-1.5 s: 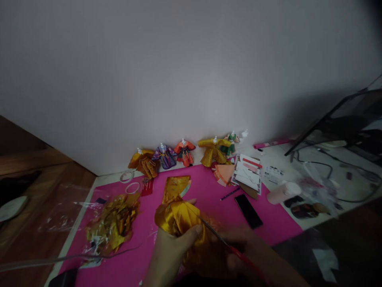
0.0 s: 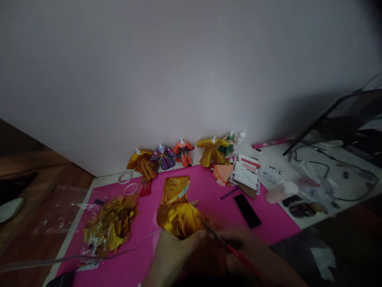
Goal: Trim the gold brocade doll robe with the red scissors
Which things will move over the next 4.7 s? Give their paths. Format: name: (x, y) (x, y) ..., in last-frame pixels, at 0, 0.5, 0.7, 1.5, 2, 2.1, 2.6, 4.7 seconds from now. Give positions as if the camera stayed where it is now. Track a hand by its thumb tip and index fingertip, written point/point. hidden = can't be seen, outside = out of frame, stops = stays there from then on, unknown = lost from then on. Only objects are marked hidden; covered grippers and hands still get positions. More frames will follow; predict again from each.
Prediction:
left hand: (202, 227)/(196, 202) (204, 229)/(197, 203) (204, 228)/(197, 200) (204, 228)/(196, 198) (204, 228)/(194, 198) (205, 229)/(195, 198) (197, 217)/(191, 201) (205, 227)/(195, 206)
right hand: (215, 270)/(206, 258) (213, 271)/(203, 257) (214, 271)/(206, 259) (215, 273)/(210, 265) (219, 268)/(211, 267) (219, 269)/(211, 266) (215, 266)/(209, 265) (217, 264)/(201, 261)

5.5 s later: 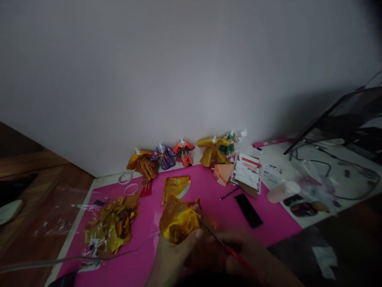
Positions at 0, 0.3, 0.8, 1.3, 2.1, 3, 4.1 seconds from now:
left hand: (201, 224)/(195, 206) (205, 229)/(198, 209) (209, 229)/(203, 210) (204, 229)/(196, 209) (190, 222)/(186, 213) (190, 221)/(185, 208) (190, 223)/(185, 212)
right hand: (215, 275)/(209, 268) (222, 276)/(208, 266) (224, 270)/(206, 253) (217, 267)/(205, 261) (221, 268)/(208, 250) (217, 268)/(202, 250) (228, 271)/(206, 263)

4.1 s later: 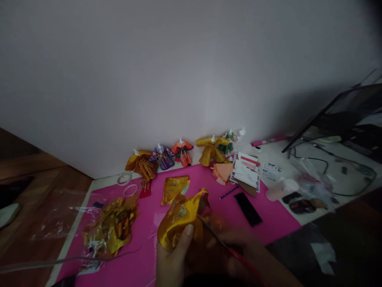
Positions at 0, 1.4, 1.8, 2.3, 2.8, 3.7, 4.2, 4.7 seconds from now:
gold brocade doll robe: (187, 219) (188, 223) (189, 224) (189, 223) (190, 222) (188, 221) (183, 233) (191, 236)
red-handled scissors: (227, 250) (227, 253) (227, 253) (227, 252) (228, 249) (227, 233) (222, 209) (205, 212)
left hand: (189, 223)/(184, 212) (192, 227)/(189, 216) (195, 230)/(192, 221) (196, 229)/(192, 214) (195, 226)/(190, 212) (183, 201)/(184, 200) (198, 220)/(197, 215) (203, 228)/(201, 223)
right hand: (227, 271)/(205, 263) (231, 284)/(203, 256) (226, 279)/(212, 248) (227, 278)/(211, 250) (234, 270)/(206, 268) (225, 234)/(220, 248) (211, 213)/(202, 202) (194, 209)/(193, 206)

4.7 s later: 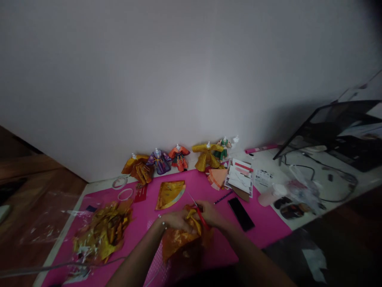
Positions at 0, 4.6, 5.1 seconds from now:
gold brocade doll robe: (185, 238) (192, 227) (193, 225)
left hand: (197, 229)/(195, 225) (179, 227)/(179, 227) (172, 219)/(173, 218)

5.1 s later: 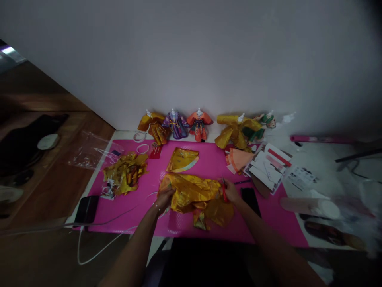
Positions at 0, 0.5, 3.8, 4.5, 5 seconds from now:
gold brocade doll robe: (195, 196) (192, 201) (185, 211) (194, 219) (188, 202)
red-handled scissors: hidden (223, 205) (222, 197) (222, 194) (224, 192)
left hand: (176, 185)/(177, 183) (177, 202)/(178, 203) (177, 208)/(177, 199) (196, 225)/(202, 204) (202, 219)/(198, 192)

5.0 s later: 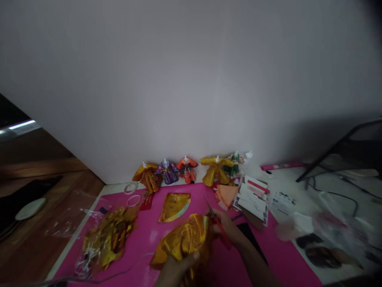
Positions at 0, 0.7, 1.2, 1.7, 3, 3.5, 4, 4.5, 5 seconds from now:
gold brocade doll robe: (187, 241) (199, 250) (192, 243) (191, 243) (197, 244) (196, 244) stops
red-handled scissors: (217, 223) (227, 248) (238, 276) (224, 278) (225, 268) (222, 271) (220, 271) (221, 268) (223, 267)
left hand: (200, 250)/(196, 229) (196, 232)/(202, 242) (187, 225)/(193, 225) (188, 226)/(197, 235) (194, 230)/(207, 243) (193, 229)/(212, 241) (193, 231)/(211, 246) (193, 231)/(207, 247) (191, 233)/(203, 235)

